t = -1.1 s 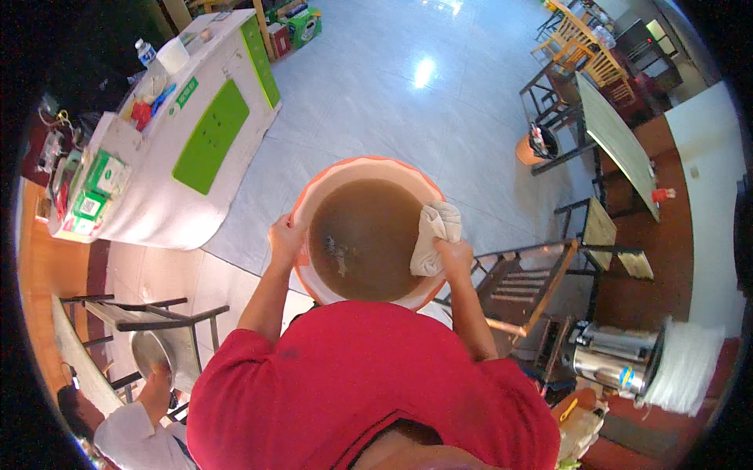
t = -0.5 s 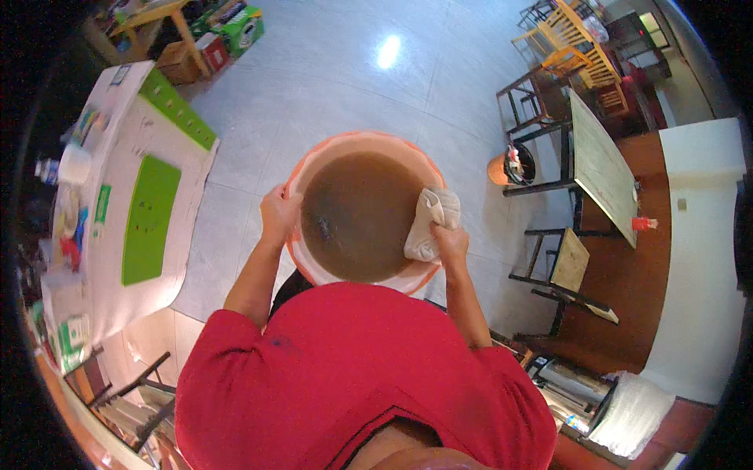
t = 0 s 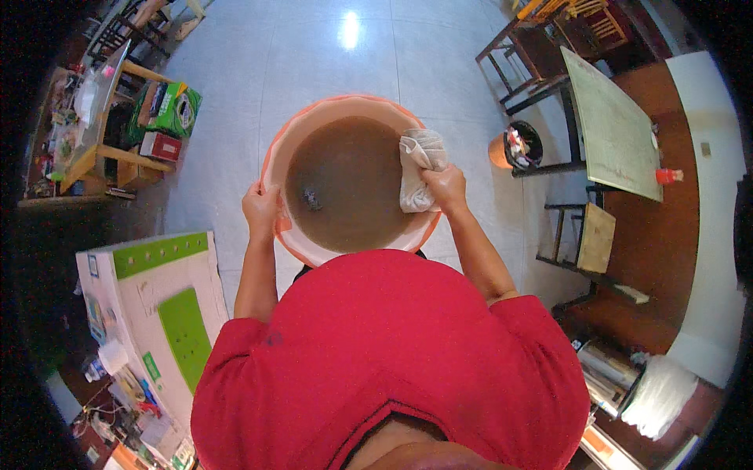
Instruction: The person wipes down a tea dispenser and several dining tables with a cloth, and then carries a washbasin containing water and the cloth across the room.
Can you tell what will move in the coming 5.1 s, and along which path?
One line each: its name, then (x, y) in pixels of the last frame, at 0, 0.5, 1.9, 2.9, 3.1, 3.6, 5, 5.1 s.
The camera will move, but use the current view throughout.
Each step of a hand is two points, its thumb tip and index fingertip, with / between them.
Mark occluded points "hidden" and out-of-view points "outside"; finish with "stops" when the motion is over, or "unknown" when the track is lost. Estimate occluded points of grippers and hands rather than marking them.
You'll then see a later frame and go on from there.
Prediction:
orange and white washbasin: (351, 181) (364, 59) outside outside outside outside outside outside
white cloth: (420, 169) (430, 63) outside outside outside outside outside outside
steel wool scrubber: (311, 199) (330, 70) outside outside outside outside outside outside
left hand: (275, 191)/(272, 186) (300, 55)/(298, 57) outside outside outside outside outside outside
right hand: (423, 177)/(431, 173) (431, 62)/(439, 68) outside outside outside outside outside outside

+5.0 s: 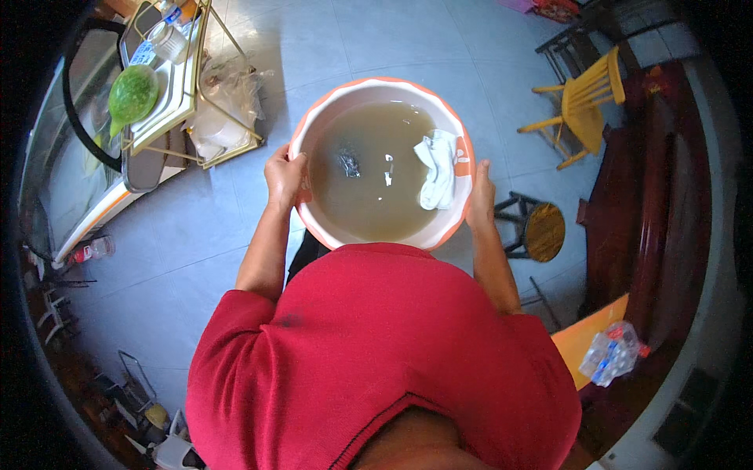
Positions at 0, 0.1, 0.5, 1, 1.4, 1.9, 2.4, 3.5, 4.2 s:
orange and white washbasin: (380, 166) (381, 133) (403, 43) outside outside outside outside hidden hidden
white cloth: (437, 169) (433, 134) (445, 42) outside outside outside outside hidden hidden
steel wool scrubber: (348, 163) (352, 127) (374, 49) outside outside outside outside hidden hidden
left hand: (302, 156)/(300, 145) (302, 122)/(299, 114) (336, 25)/(332, 23) outside outside outside outside unknown
right hand: (485, 161)/(462, 163) (482, 127)/(462, 133) (484, 50)/(474, 64) outside outside outside outside unknown

